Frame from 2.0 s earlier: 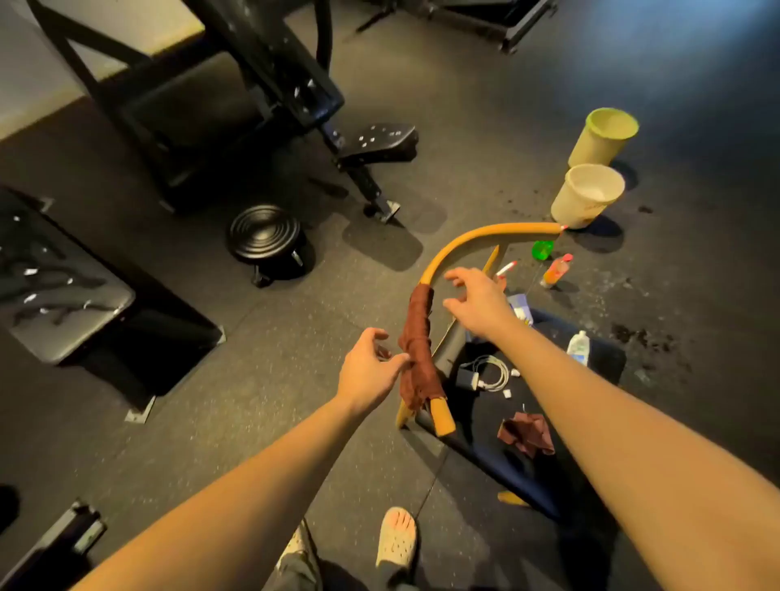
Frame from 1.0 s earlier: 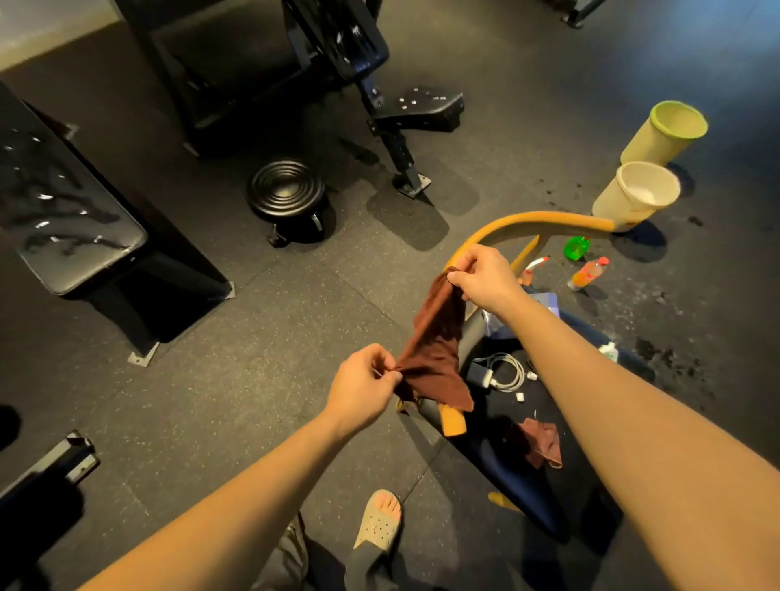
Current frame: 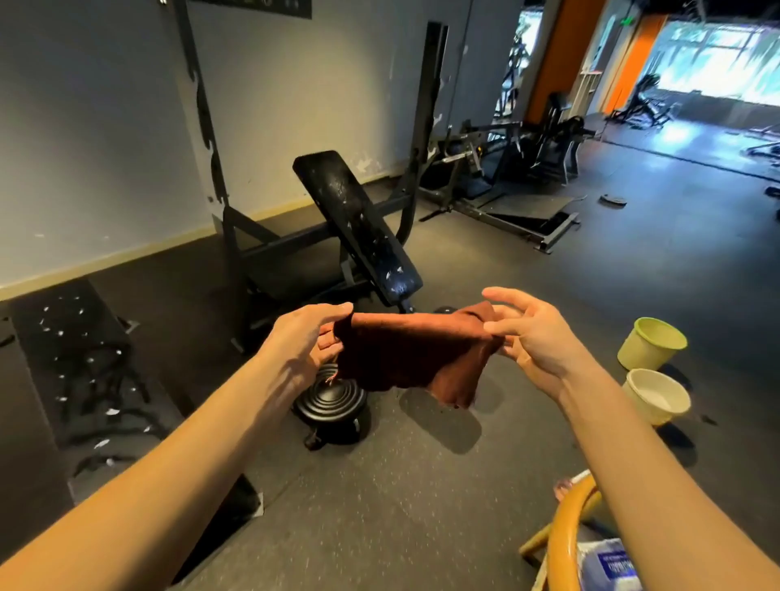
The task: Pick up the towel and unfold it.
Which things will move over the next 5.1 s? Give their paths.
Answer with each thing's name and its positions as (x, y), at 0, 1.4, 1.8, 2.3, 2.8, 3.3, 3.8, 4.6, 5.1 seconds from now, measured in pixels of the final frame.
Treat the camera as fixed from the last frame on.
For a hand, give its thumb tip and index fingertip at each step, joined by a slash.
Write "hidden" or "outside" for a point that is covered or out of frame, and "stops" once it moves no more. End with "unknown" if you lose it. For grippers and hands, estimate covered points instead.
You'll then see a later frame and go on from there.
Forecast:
reddish-brown towel: (414, 351) (438, 162) (426, 152) (416, 148) (398, 195) (394, 192) (380, 174) (392, 170) (390, 200)
left hand: (355, 313)/(346, 309) (402, 139)/(402, 134) (394, 143)/(396, 141) (386, 130)/(387, 137) (379, 185)/(381, 188) (396, 182)/(400, 181) (382, 164)/(386, 164) (385, 166)/(389, 151) (381, 191)/(381, 179)
right hand: (486, 332)/(480, 296) (489, 160)/(486, 147) (473, 148)/(471, 132) (472, 143)/(470, 135) (432, 187)/(429, 184) (404, 183)/(396, 175) (405, 187)/(410, 170) (417, 146)/(416, 142) (406, 193)/(418, 184)

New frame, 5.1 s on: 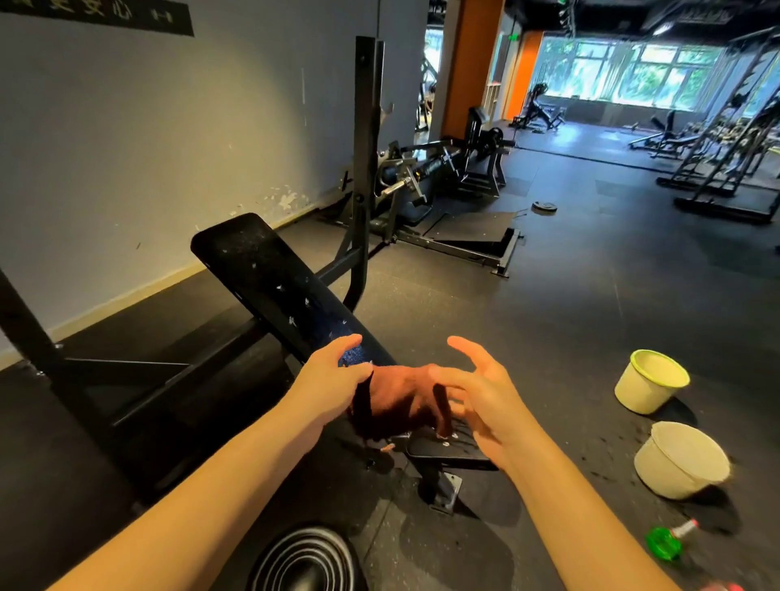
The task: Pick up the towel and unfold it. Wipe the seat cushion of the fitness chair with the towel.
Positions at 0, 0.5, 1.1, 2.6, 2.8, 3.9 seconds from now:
reddish-brown towel: (401, 400) (419, 379) (441, 341) (452, 381) (464, 360) (454, 429)
left hand: (370, 367)/(362, 331) (409, 361)/(410, 366) (420, 330)/(413, 329) (453, 374)/(447, 373) (472, 366)/(475, 361) (436, 427)/(431, 423)
right hand: (427, 375)/(441, 341) (447, 357)/(446, 337) (483, 330)/(478, 330) (460, 379)/(449, 382) (467, 349)/(460, 356) (460, 420)/(459, 422)

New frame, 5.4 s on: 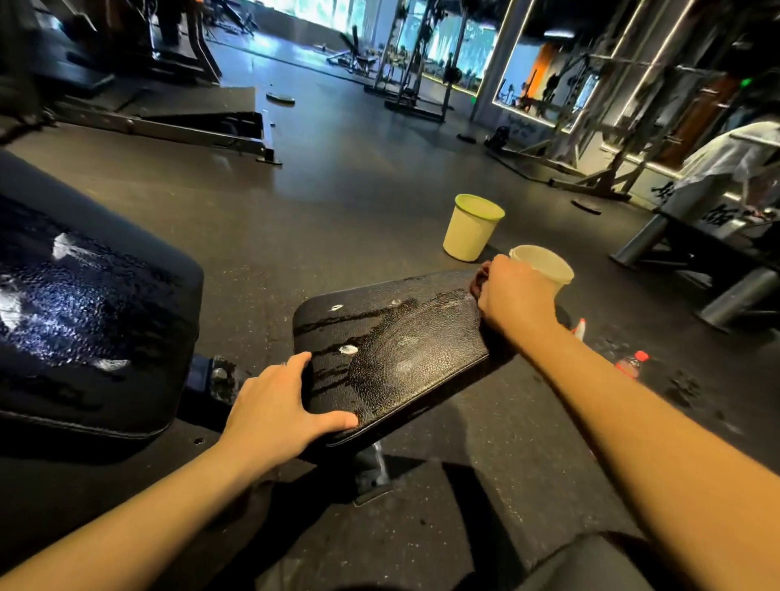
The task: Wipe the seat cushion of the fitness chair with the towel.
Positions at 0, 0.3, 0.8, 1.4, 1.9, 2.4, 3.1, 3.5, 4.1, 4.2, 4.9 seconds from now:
reddish-brown towel: (480, 284) (355, 355) (336, 357) (411, 297) (434, 282) (445, 273) (326, 362) (297, 329) (359, 286) (339, 282) (388, 281)
left hand: (365, 423)/(311, 350) (361, 423)/(310, 343) (354, 422)/(306, 354) (352, 426)/(306, 357) (354, 428)/(307, 357) (348, 423)/(305, 355) (352, 424)/(308, 355) (354, 422)/(310, 359) (347, 422)/(307, 357) (348, 422)/(306, 359) (355, 425)/(308, 361)
right hand: (491, 283)/(489, 286) (373, 378)/(369, 359) (353, 376)/(346, 359) (421, 305)/(422, 298) (445, 296)/(441, 293) (457, 283)/(455, 284) (340, 370)/(335, 360) (308, 339)/(311, 329) (366, 292)/(368, 287) (347, 287)/(348, 281) (392, 283)/(395, 283)

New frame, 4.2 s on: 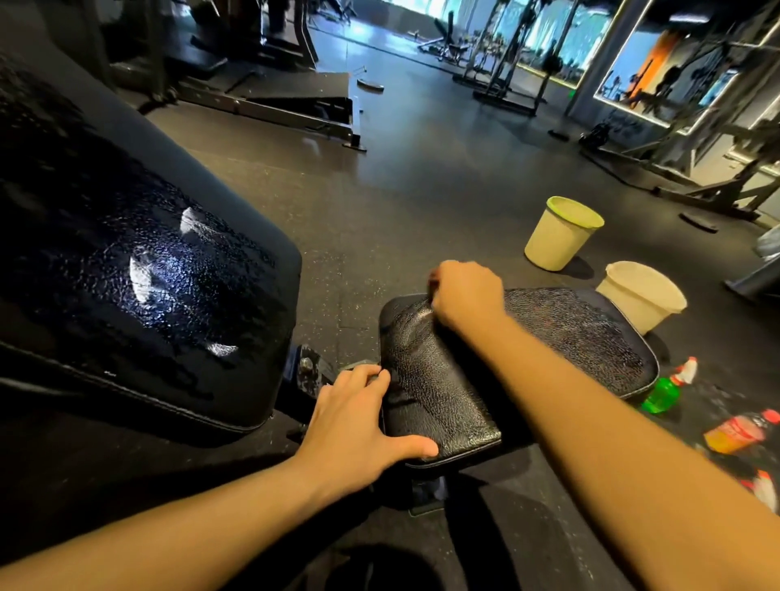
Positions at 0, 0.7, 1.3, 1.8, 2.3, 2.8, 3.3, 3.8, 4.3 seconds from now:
reddish-brown towel: (434, 284) (489, 291) (459, 385) (415, 346) (424, 305) (423, 295) (444, 333) (466, 380) (487, 407)
left hand: (440, 449)/(392, 363) (448, 455)/(392, 366) (464, 367)/(464, 382) (410, 350)/(414, 340) (417, 303)/(411, 299) (414, 301)/(415, 294) (436, 334)/(442, 330) (451, 379)/(462, 375) (475, 409)/(487, 406)
right hand: (442, 291)/(443, 284) (494, 294)/(496, 294) (485, 399)/(468, 373) (553, 376)/(556, 339) (524, 424)/(646, 371) (513, 431)/(645, 366) (512, 429)/(647, 366) (512, 430)/(641, 366) (521, 432)/(647, 367)

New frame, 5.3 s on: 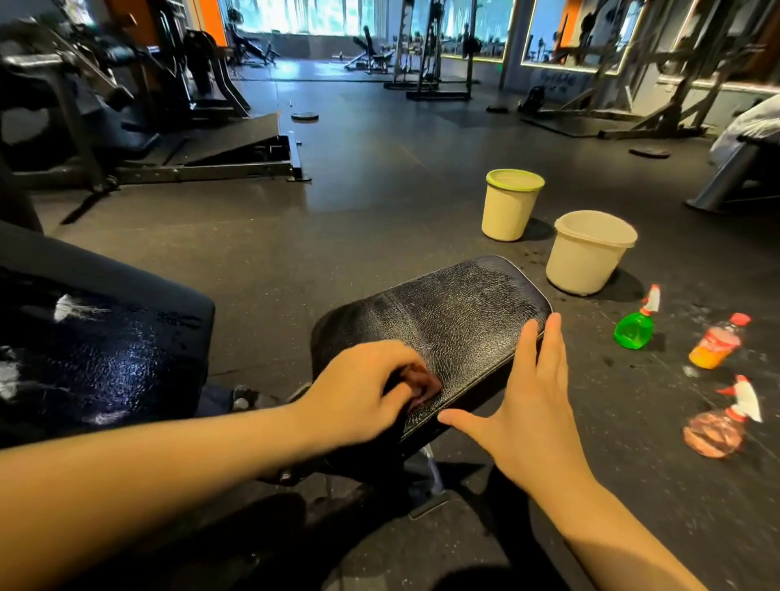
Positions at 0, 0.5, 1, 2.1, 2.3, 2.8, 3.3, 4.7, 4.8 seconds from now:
reddish-brown towel: (417, 383) (428, 383) (410, 392) (373, 303) (466, 344) (424, 354) (416, 280) (456, 361) (439, 343)
left hand: (408, 390)/(424, 380) (420, 386)/(429, 378) (401, 394)/(407, 387) (370, 305)/(369, 304) (450, 355)/(466, 343) (410, 363)/(430, 350) (410, 279)/(418, 276) (443, 391)/(442, 373) (423, 370)/(426, 354)
right hand: (434, 412)/(532, 311) (436, 410)/(547, 315) (441, 410)/(547, 315) (467, 387)/(548, 297) stops

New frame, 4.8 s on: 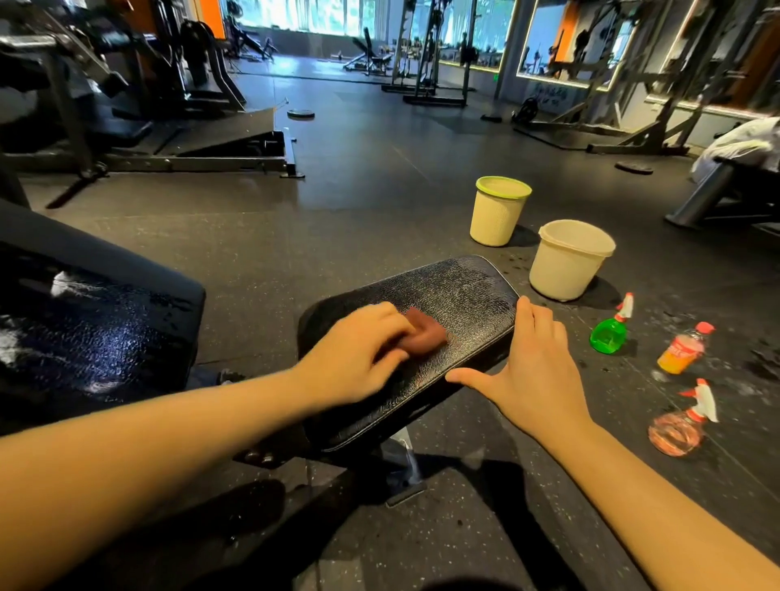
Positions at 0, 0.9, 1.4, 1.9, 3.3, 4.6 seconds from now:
reddish-brown towel: (418, 333) (489, 275) (505, 286) (489, 359) (525, 350) (532, 341)
left hand: (401, 357)/(405, 342) (480, 292)/(488, 276) (494, 297)/(503, 286) (483, 350)/(498, 343) (438, 382)/(433, 324) (445, 388)/(431, 330)
right hand: (445, 374)/(523, 297) (462, 357)/(522, 293) (526, 343)/(526, 306) (506, 361)/(515, 341) (538, 337)/(535, 346) (540, 337)/(544, 337)

